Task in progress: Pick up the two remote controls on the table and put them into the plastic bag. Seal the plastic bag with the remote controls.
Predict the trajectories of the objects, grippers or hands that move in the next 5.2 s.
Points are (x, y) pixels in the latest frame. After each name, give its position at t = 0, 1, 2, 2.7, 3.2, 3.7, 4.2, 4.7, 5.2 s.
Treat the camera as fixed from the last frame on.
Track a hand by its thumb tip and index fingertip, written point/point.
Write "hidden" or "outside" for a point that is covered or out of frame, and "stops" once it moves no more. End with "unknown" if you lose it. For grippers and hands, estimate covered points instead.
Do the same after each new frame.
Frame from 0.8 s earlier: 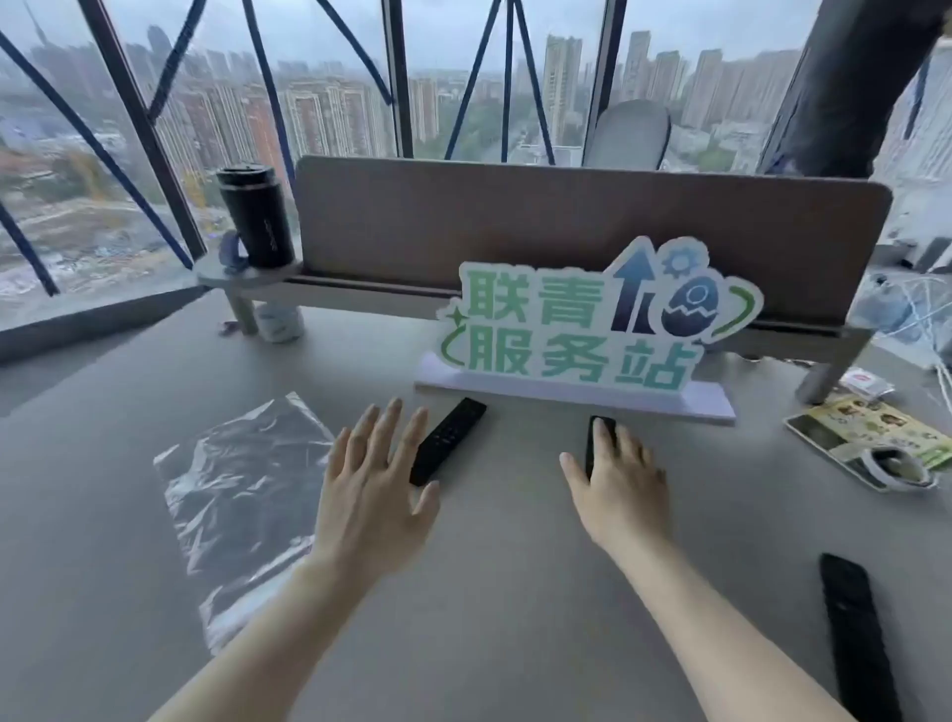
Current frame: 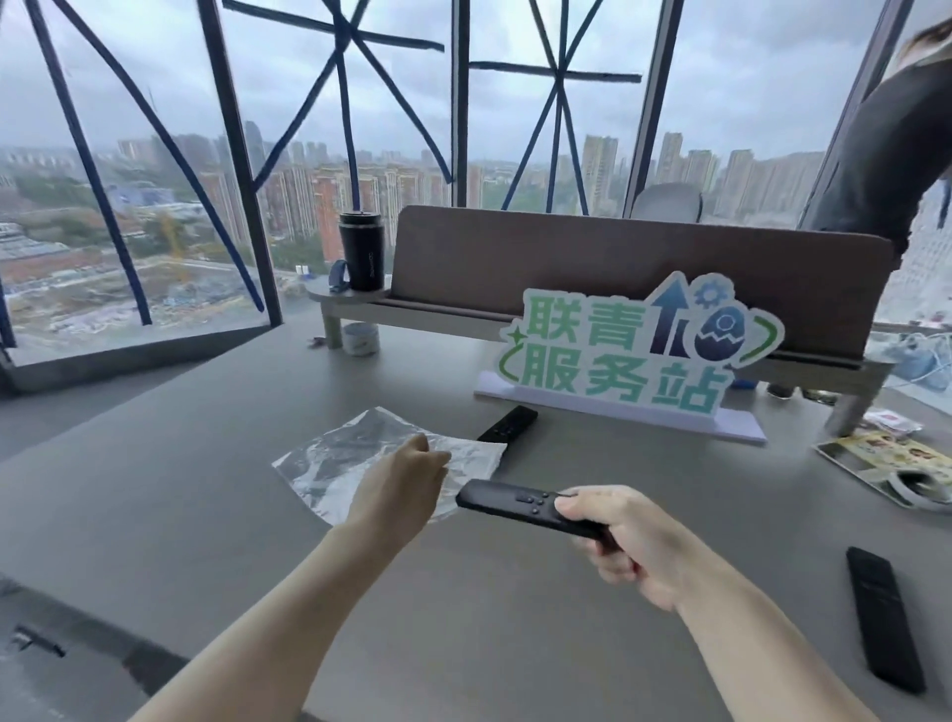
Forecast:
clear plastic zip bag: (372, 464) (370, 475) (411, 507) (530, 532) (512, 537) (513, 540) (618, 484) (673, 552) (679, 530)
black remote control: (533, 509) (377, 495) (377, 495) (377, 495) hidden hidden hidden hidden hidden
black remote control: (884, 618) (884, 618) (884, 618) (761, 595) (566, 559) hidden hidden hidden hidden
left hand: (439, 465)/(431, 476) (412, 454)/(423, 445) (485, 466)/(470, 498) (614, 477)/(609, 495) (575, 492)/(580, 502) (488, 589)/(503, 565) (515, 342)/(512, 334) (564, 386)/(565, 383) (614, 368)/(612, 369)
right hand: (560, 510)/(559, 522) (493, 444)/(492, 453) (679, 548)/(655, 536) (773, 603)/(755, 609) (650, 544)/(651, 523) (638, 515)/(620, 509) (742, 331)/(711, 321) (690, 355)/(688, 334) (625, 364)/(631, 373)

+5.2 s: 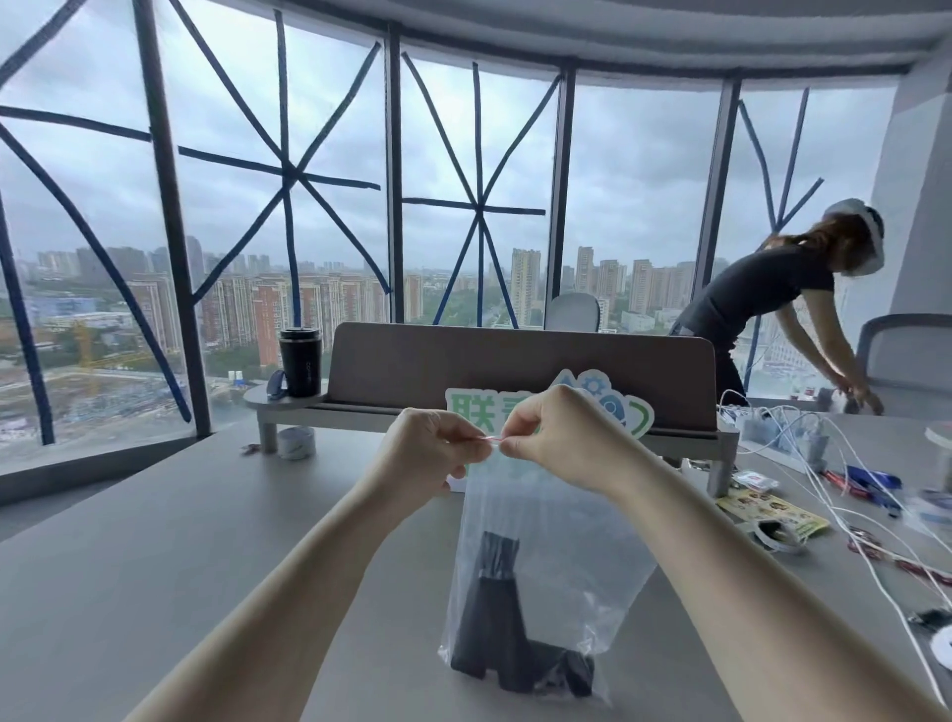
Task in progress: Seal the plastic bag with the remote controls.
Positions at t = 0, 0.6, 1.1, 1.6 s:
clear plastic zip bag: (535, 566) (529, 574) (473, 545) (436, 533)
left hand: (490, 448)/(489, 449) (492, 443)/(489, 449) (414, 423)/(418, 428) (355, 417)/(356, 421)
right hand: (495, 445)/(502, 451) (495, 436)/(498, 449) (554, 437)/(556, 451) (516, 418)/(535, 433)

